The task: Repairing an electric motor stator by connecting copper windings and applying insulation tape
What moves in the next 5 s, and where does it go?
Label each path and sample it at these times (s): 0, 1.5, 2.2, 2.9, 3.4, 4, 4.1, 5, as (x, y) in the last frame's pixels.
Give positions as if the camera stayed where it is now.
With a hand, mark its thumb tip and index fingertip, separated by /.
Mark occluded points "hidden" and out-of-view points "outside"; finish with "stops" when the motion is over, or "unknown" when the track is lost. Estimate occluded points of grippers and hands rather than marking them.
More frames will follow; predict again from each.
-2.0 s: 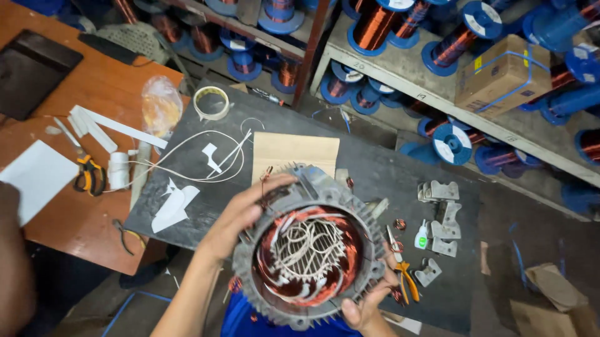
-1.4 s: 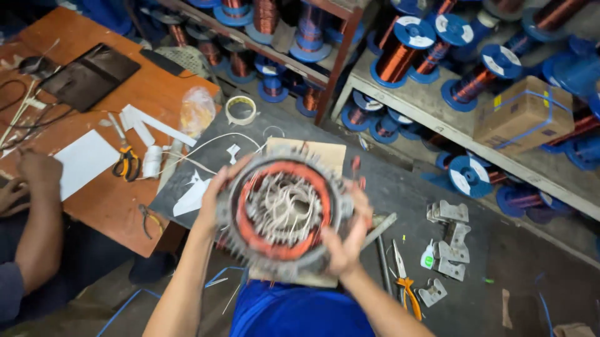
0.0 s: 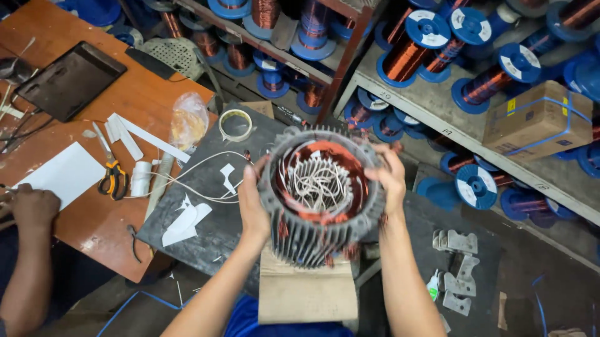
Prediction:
motor stator with copper windings: (319, 195) (331, 220) (311, 230) (277, 266) (282, 217) (271, 178) (273, 174) (327, 216)
brown cardboard sheet: (307, 286) (268, 275) (256, 289) stops
left hand: (249, 170)/(276, 156) (251, 274)/(259, 271) (276, 193)/(274, 161) (251, 238)/(258, 193) (259, 187)/(263, 148) (245, 153)/(239, 124) (249, 149)/(242, 121) (290, 197)/(286, 158)
right hand: (352, 172)/(353, 145) (385, 249)/(375, 233) (383, 246)/(373, 227) (313, 284)/(336, 265) (298, 221)/(332, 204) (269, 167)/(298, 140) (274, 150)/(295, 130) (333, 227)/(366, 203)

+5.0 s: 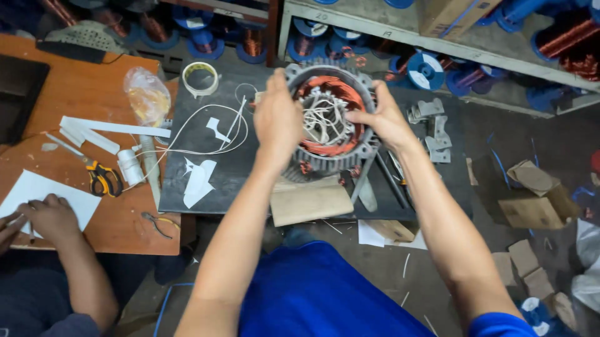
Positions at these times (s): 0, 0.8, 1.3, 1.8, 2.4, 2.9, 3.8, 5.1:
motor stator with copper windings: (328, 120) (329, 184) (305, 187) (306, 109) (314, 139) (314, 115) (309, 88) (303, 79)
brown cardboard sheet: (311, 198) (311, 198) (311, 198) (311, 198) (311, 198) (311, 198) (311, 198) (314, 171)
left hand: (297, 107)/(281, 73) (306, 185)/(282, 161) (277, 192)/(244, 176) (277, 102)/(250, 79) (288, 127)/(261, 97) (293, 99)/(261, 77) (315, 65)/(299, 82) (296, 190)/(272, 184)
right hand: (341, 119)/(359, 90) (358, 192)/(374, 161) (333, 194)/(340, 159) (325, 102)/(332, 74) (341, 129)/(349, 97) (339, 93)/(343, 76) (351, 45)/(346, 38) (312, 17)/(328, 50)

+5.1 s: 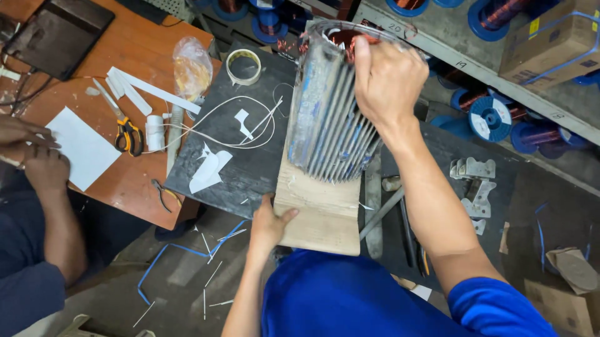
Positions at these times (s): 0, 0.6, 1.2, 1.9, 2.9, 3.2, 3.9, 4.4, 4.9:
motor stator with copper windings: (337, 101) (352, 148) (348, 147) (348, 161) (336, 139) (341, 116) (338, 150) (343, 150) (352, 166)
brown cardboard sheet: (319, 201) (311, 218) (312, 221) (316, 224) (313, 214) (308, 201) (309, 215) (310, 224) (311, 225)
left hand: (296, 210)/(276, 195) (295, 213)/(275, 195) (284, 209)/(271, 196) (287, 206)/(274, 194) stops
right hand: (362, 43)/(371, 81) (344, 197)/(344, 186) (278, 191)/(318, 165) (314, 226)/(322, 192) (372, 172)/(358, 169) (408, 103)/(387, 110) (339, 176)/(349, 173) (295, 191)/(313, 155) (302, 217)/(318, 183)

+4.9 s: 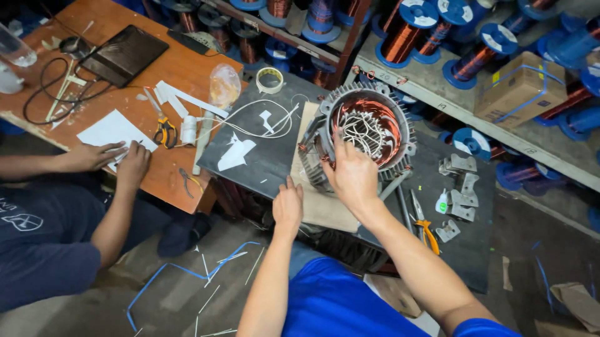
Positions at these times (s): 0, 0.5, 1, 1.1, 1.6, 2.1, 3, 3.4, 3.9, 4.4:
motor stator with copper windings: (361, 136) (350, 128) (350, 128) (350, 128) (353, 125) (353, 129) (360, 126) (359, 123) stops
brown cardboard sheet: (323, 201) (326, 201) (324, 201) (326, 201) (327, 202) (329, 204) (335, 193) stops
left hand: (300, 186)/(288, 177) (300, 189)/(287, 178) (299, 190)/(286, 179) (299, 190)/(286, 179) (300, 188)/(287, 178) (301, 187)/(290, 179) (347, 110)/(338, 98) (344, 94)/(344, 89) (326, 82)/(322, 81) (246, 155)/(236, 151)
right hand: (323, 166)/(338, 131) (348, 147)/(360, 123) (418, 90)/(417, 82) (402, 72)/(399, 65) (370, 89)/(362, 79) (370, 96)/(362, 89) (375, 92)/(363, 77) (368, 96)/(352, 82) (371, 94)/(356, 81) (372, 91)/(359, 80)

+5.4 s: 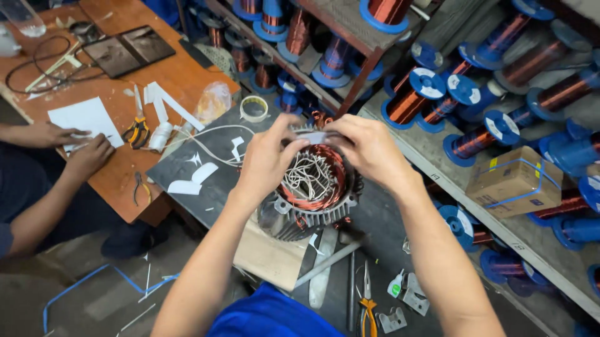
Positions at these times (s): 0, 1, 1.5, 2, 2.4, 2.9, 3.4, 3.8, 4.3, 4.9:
white insulation paper piece: (314, 137) (303, 146) hidden hidden hidden hidden hidden hidden hidden (351, 117)
left hand: (309, 142)/(303, 122) (299, 157)/(299, 145) (298, 148)/(298, 142) (302, 144)/(299, 140) (305, 141)/(304, 138) (308, 135)/(304, 136) (286, 135)/(290, 131) (300, 134)/(301, 131) (267, 153)/(257, 134) (261, 203)/(252, 179)
right hand: (325, 137)/(321, 132) (321, 139)/(315, 141) (322, 136)/(319, 141) (326, 132)/(324, 138) (324, 139)/(327, 142) (327, 144)/(326, 147) (325, 138)/(326, 141) (329, 143)/(329, 144) (317, 140)/(322, 144) (353, 124)/(340, 121)

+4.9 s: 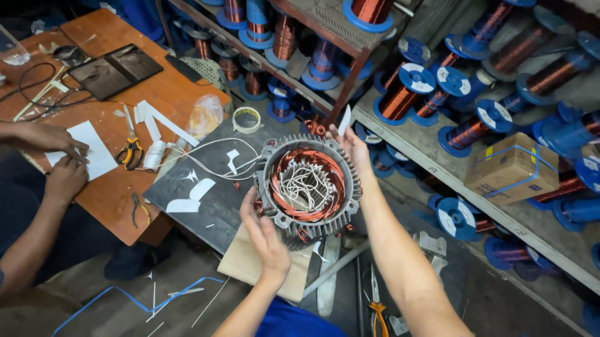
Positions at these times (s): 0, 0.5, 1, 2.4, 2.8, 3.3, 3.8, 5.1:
motor stator with copper windings: (307, 190) (304, 200) (301, 210) stops
white insulation paper piece: (344, 120) (360, 153) (380, 150) (293, 171) hidden hidden hidden hidden
left hand: (262, 218)/(250, 194) (264, 197)/(260, 177) (235, 177)/(239, 173) (284, 180)/(291, 152) (284, 179)/(293, 157) (285, 182)/(291, 156) (288, 180)/(291, 156) (302, 169)/(301, 164)
right hand: (347, 126)/(334, 125) (361, 161)/(357, 159) (391, 153)/(395, 147) (308, 170)/(307, 172) (299, 171)/(304, 175) (309, 160)/(316, 166) (317, 160)/(318, 167) (325, 168)/(327, 168)

